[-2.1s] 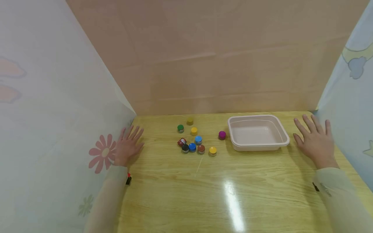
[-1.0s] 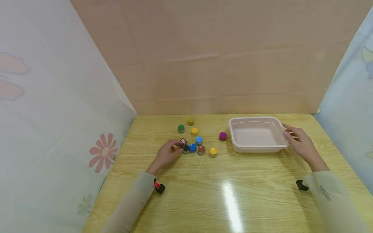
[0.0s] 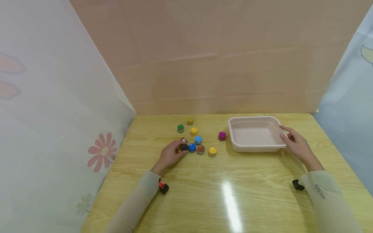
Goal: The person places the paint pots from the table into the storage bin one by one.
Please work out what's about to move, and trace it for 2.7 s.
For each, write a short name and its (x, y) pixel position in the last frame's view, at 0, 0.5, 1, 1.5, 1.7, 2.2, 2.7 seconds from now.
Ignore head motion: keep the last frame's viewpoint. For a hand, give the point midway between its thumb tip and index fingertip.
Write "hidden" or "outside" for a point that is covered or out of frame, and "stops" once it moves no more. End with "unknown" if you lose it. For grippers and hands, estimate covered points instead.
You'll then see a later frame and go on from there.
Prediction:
black paint pot: (185, 148) (183, 145) (185, 138) (186, 136) (187, 136) (199, 134) (212, 129)
left hand: (189, 150) (188, 146) (188, 138) (193, 136) (195, 137) (206, 133) (217, 129)

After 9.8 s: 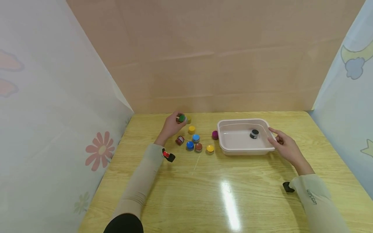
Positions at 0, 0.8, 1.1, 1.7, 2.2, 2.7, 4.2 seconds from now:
green paint pot: (182, 119) (200, 122) (209, 122) (222, 123) (236, 128) (252, 133) (255, 138)
left hand: (188, 119) (206, 122) (215, 122) (229, 123) (245, 128) (261, 134) (264, 141)

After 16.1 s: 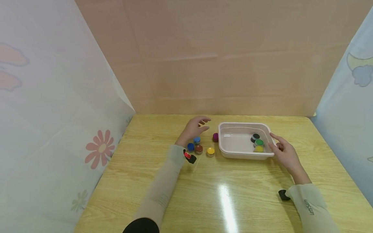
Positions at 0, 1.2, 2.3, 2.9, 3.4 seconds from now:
bright yellow paint pot: hidden (193, 131) (195, 123) (205, 121) (220, 124)
left hand: (213, 124) (199, 131) (201, 123) (211, 121) (227, 125)

